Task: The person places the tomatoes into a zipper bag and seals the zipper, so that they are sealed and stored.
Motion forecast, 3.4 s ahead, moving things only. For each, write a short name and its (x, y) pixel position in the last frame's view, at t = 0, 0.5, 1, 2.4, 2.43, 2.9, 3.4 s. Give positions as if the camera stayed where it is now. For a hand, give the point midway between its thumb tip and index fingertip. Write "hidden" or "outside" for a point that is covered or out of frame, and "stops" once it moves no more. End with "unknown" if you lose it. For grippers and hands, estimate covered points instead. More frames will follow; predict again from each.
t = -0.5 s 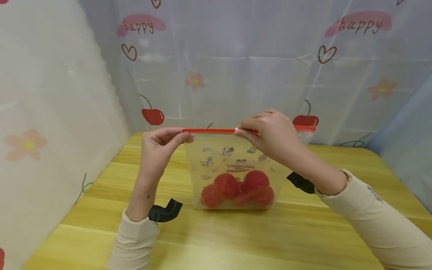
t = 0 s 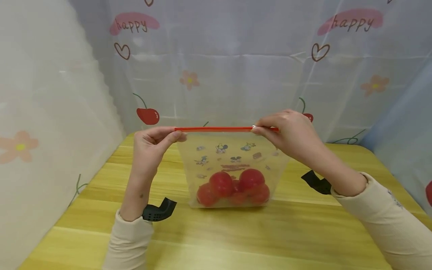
clear zipper bag of tomatoes with red seal: (234, 165) (233, 165) (234, 165) (236, 144) (236, 142) (235, 153) (236, 182)
left hand: (182, 133) (182, 134) (182, 133) (188, 107) (189, 106) (184, 140) (180, 198)
right hand: (256, 134) (267, 133) (274, 132) (294, 110) (293, 109) (296, 146) (291, 209)

